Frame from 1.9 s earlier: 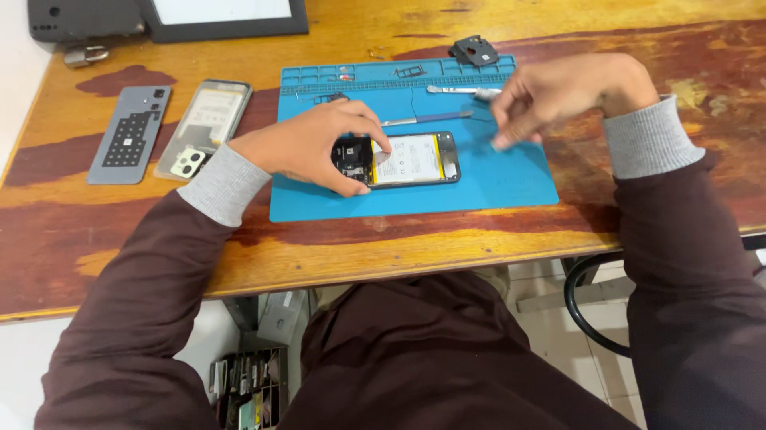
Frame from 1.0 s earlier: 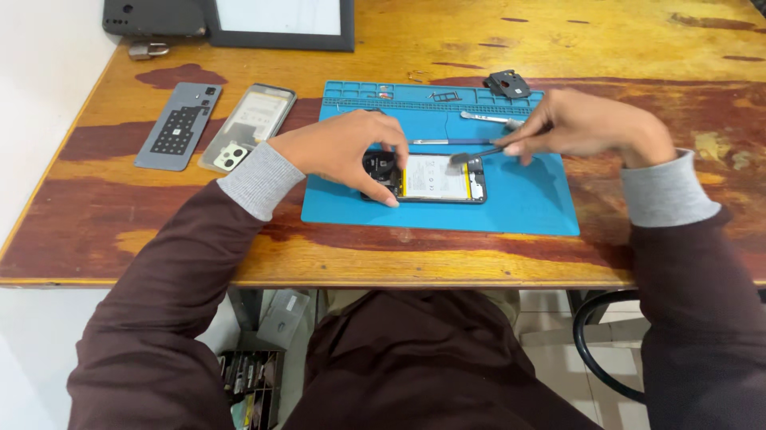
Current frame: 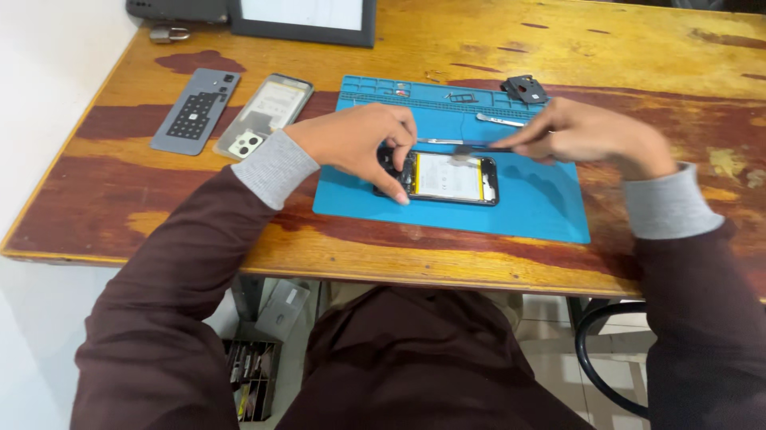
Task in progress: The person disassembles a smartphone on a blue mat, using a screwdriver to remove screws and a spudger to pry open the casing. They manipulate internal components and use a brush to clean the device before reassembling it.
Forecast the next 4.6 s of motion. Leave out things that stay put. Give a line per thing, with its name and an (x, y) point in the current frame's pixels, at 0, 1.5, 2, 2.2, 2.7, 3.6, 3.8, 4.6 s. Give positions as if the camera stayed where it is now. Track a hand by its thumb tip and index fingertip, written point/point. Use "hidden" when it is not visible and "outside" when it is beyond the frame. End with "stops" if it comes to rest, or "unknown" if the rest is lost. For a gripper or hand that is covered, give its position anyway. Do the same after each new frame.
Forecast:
black cleaning brush: (500, 148) (487, 150) (458, 144) (432, 156) (437, 168) (446, 182) (458, 182) (524, 185)
left hand: (399, 206)/(386, 169) (373, 194)/(362, 162) (372, 203)/(382, 144) (372, 202)/(379, 145) (368, 206)/(381, 144) (382, 210)/(413, 144) stops
right hand: (523, 155)/(497, 155) (498, 155)/(489, 150) (465, 151)/(479, 142) (436, 163)/(460, 159) (446, 176)/(469, 171) (462, 189)/(466, 185) (473, 185)/(482, 181) (538, 185)/(560, 177)

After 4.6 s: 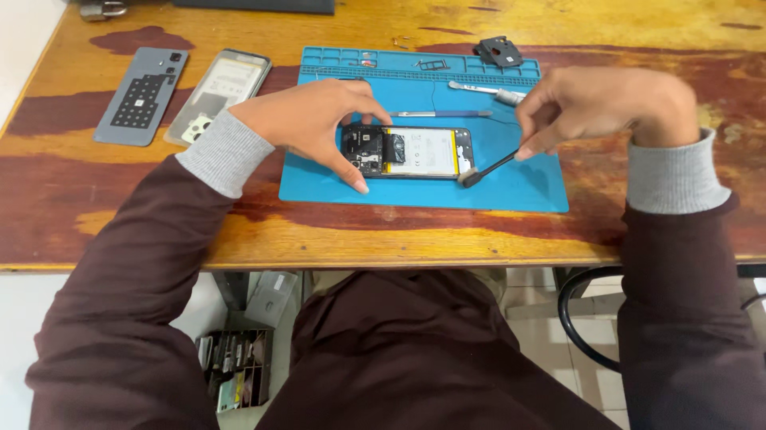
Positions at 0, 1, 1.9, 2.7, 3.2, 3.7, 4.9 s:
opened black smartphone: (407, 152) (412, 150) (404, 100) (375, 88) (385, 105) (345, 110) (319, 104)
black cleaning brush: (504, 160) (428, 144) (453, 98) (411, 155) (441, 102) (400, 154) (397, 165)
left hand: (356, 193)/(385, 122) (365, 179)/(383, 128) (379, 94)/(374, 76) (363, 53)/(365, 23) (361, 45)/(365, 44) (350, 24)/(350, 31) (282, 11)/(313, 45)
right hand: (517, 159)/(540, 150) (448, 181)/(433, 137) (449, 114)/(462, 105) (411, 174)/(421, 151) (448, 113)/(460, 116) (409, 162)/(423, 151) (411, 172)/(416, 161)

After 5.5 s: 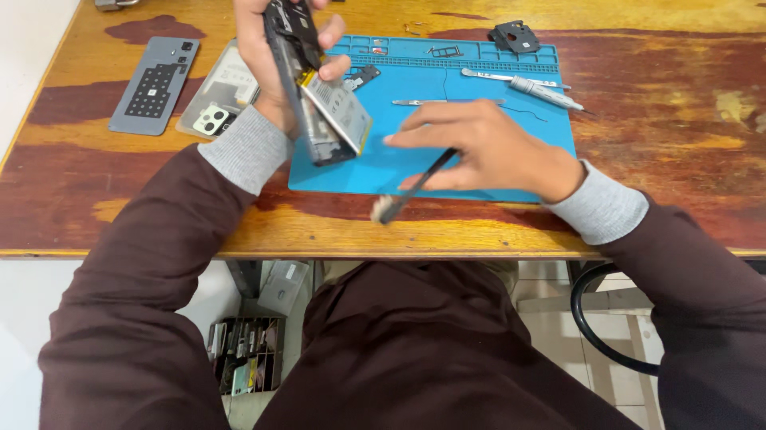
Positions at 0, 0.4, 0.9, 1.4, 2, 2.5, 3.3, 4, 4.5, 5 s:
opened black smartphone: (309, 81) (342, 102) (363, 126) (340, 93) (344, 92) (346, 86) (350, 86) (348, 86) (340, 89) (322, 78)
black cleaning brush: (419, 184) (408, 218) (397, 220) (397, 139) (415, 108) (417, 104) (426, 95) (420, 106) (408, 122) (379, 171)
left hand: outside/(298, 7) (296, 5)/(344, 33) (325, 28)/(368, 50) outside/(336, 29) outside/(345, 25) outside/(346, 12) (342, 2)/(349, 8) outside/(344, 11) outside/(341, 14) outside/(327, 11)
right hand: (410, 192)/(388, 145) (392, 198)/(373, 164) (383, 198)/(380, 152) (407, 153)/(413, 143) (428, 122)/(443, 109) (428, 120)/(453, 106) (434, 111)/(470, 102) (429, 121)/(463, 117) (420, 139)/(441, 123) (393, 182)/(394, 161)

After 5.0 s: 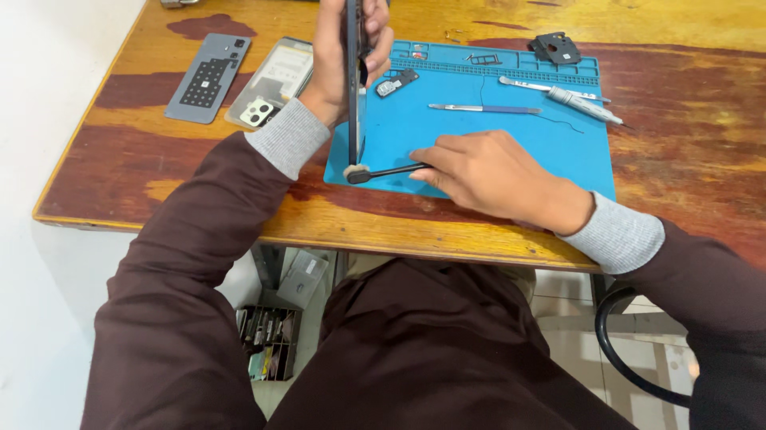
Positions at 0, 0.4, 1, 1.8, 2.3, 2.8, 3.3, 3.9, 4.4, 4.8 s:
opened black smartphone: (356, 79) (377, 104) (382, 101) (372, 89) (368, 97) (388, 89) (391, 90) (403, 99) (402, 142) (401, 146)
black cleaning brush: (405, 170) (416, 162) (442, 91) (397, 174) (409, 165) (421, 148) (418, 149) (461, 103) (502, 110) (442, 153)
left hand: outside/(364, 16) outside/(396, 40) outside/(400, 40) (389, 24)/(402, 32) (374, 41)/(414, 48) (369, 25)/(426, 40) (380, 23)/(425, 39) (422, 45)/(418, 47) (445, 95)/(406, 115) (446, 102)/(402, 120)
right hand: (418, 180)/(419, 161) (426, 174)/(427, 168) (447, 104)/(458, 107) (408, 184)/(418, 175) (423, 173)/(441, 164) (434, 160)/(454, 152) (434, 159)/(453, 148) (465, 112)/(495, 98) (513, 120)/(535, 101) (458, 163)/(491, 143)

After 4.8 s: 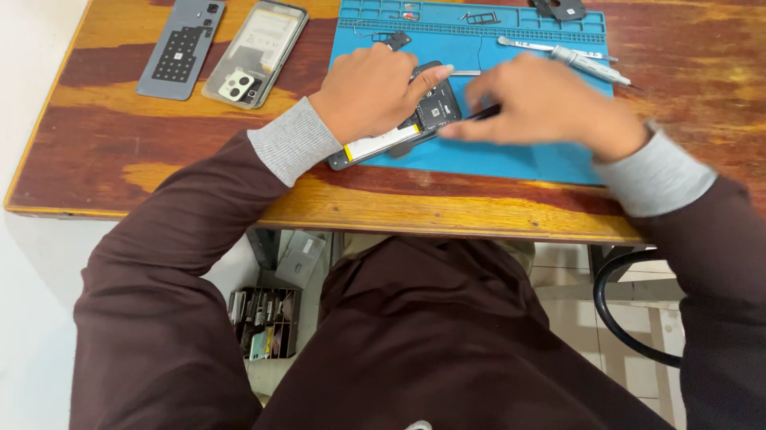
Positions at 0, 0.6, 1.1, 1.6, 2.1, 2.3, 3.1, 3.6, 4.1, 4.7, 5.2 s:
opened black smartphone: (396, 123) (394, 123) (389, 117) (383, 108) (385, 109) (385, 112) (384, 112) (375, 115) (384, 87) (410, 81) (422, 81)
black cleaning brush: (440, 129) (497, 108) (492, 97) (474, 84) (484, 83) (483, 101) (495, 58) (471, 66) (486, 65) (510, 45) (462, 53)
left hand: (444, 73)/(396, 94) (447, 78)/(407, 81) (444, 78)/(414, 60) (406, 131)/(428, 72) (407, 134)/(430, 73) (410, 136)/(431, 74) (408, 137)/(430, 79) (391, 140)/(425, 69) (382, 97)/(414, 37) (381, 88)/(404, 47) (398, 89)/(411, 30)
right hand: (457, 139)/(492, 117) (511, 111)/(556, 82) (505, 102)/(535, 77) (487, 94)/(529, 79) (499, 99)/(533, 71) (497, 111)/(530, 77) (501, 67)/(540, 49) (481, 77)/(528, 64) (520, 60)/(525, 58) (550, 47)/(539, 41) (507, 63)/(519, 44)

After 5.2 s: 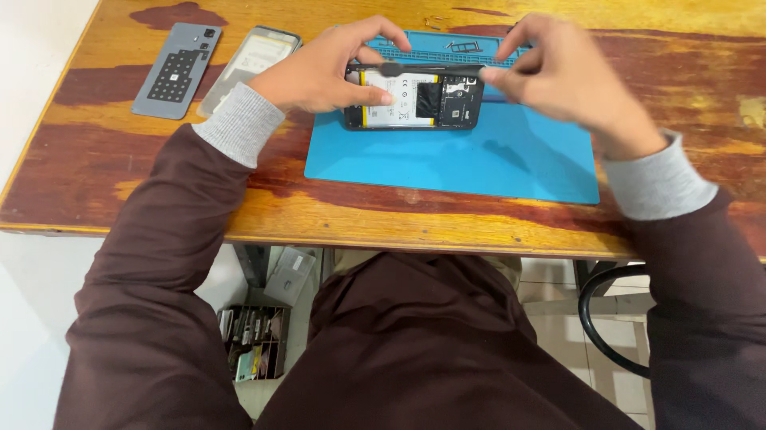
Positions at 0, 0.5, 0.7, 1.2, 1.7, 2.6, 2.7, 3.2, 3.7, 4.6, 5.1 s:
opened black smartphone: (414, 97) (418, 99) (420, 98) (421, 96) (439, 87) (413, 66) (417, 67) (429, 62) (425, 62) (427, 56) (432, 63)
black cleaning brush: (452, 70) (440, 80) (477, 65) (516, 53) (515, 47) (515, 35) (507, 57) (511, 25) (455, 105) (431, 116) (451, 108)
left hand: (391, 104)/(404, 48) (397, 106)/(409, 52) (395, 105)/(406, 52) (395, 102)/(416, 55) (431, 127)/(415, 89) (382, 18)/(457, 83) (383, 16)/(459, 84) (390, 17)/(464, 97) (392, 22)/(460, 102) (406, 44)/(439, 99) (401, 48)/(443, 95)
right hand: (495, 81)/(506, 63) (471, 89)/(491, 79) (506, 62)/(526, 57) (543, 49)/(562, 46) outside/(593, 31) (526, 40)/(538, 41) (513, 57)/(533, 56) (513, 44)/(534, 52) (482, 103)/(495, 94) (461, 115)/(478, 98) (478, 104)/(492, 98)

